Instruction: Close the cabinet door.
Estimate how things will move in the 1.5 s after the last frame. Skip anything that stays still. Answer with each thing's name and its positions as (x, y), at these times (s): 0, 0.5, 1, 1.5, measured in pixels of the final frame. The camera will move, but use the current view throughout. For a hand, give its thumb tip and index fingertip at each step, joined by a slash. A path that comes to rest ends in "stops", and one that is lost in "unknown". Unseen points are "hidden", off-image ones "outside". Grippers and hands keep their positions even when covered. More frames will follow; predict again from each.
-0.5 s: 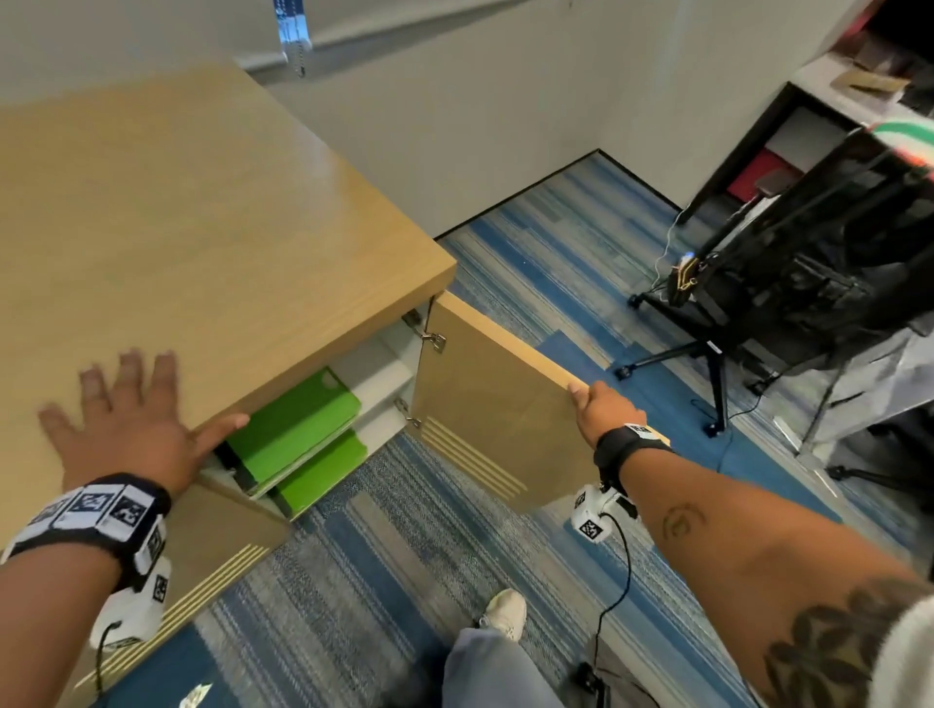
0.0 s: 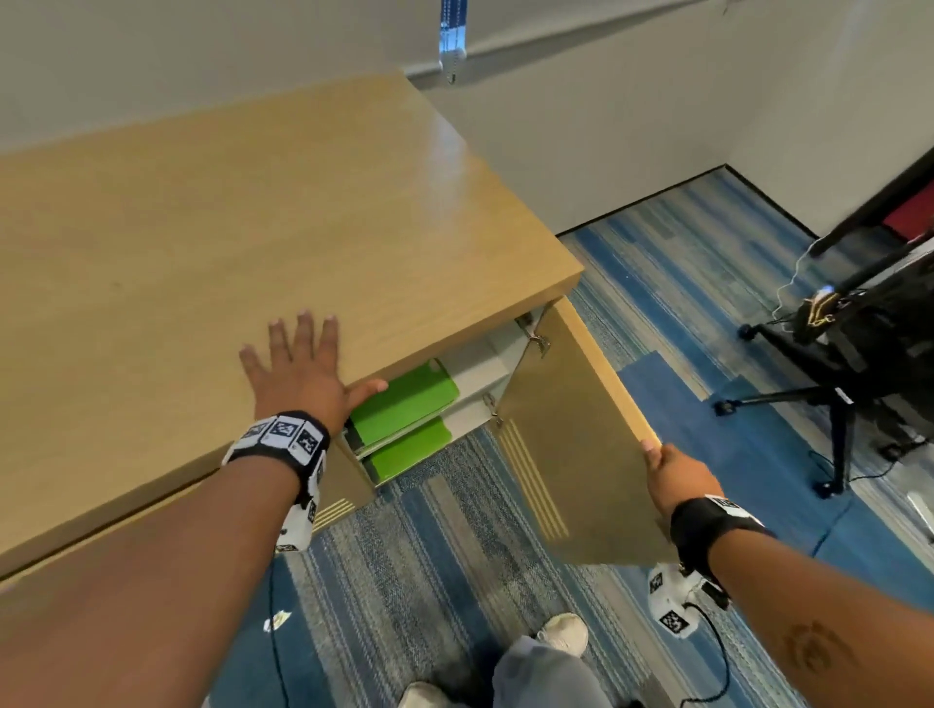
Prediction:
light wooden cabinet door: (579, 445) (484, 412) (464, 380) (457, 375)
right hand: (649, 442)/(653, 467) (460, 428)/(457, 441) (413, 391)/(405, 404) (439, 404)/(442, 405)

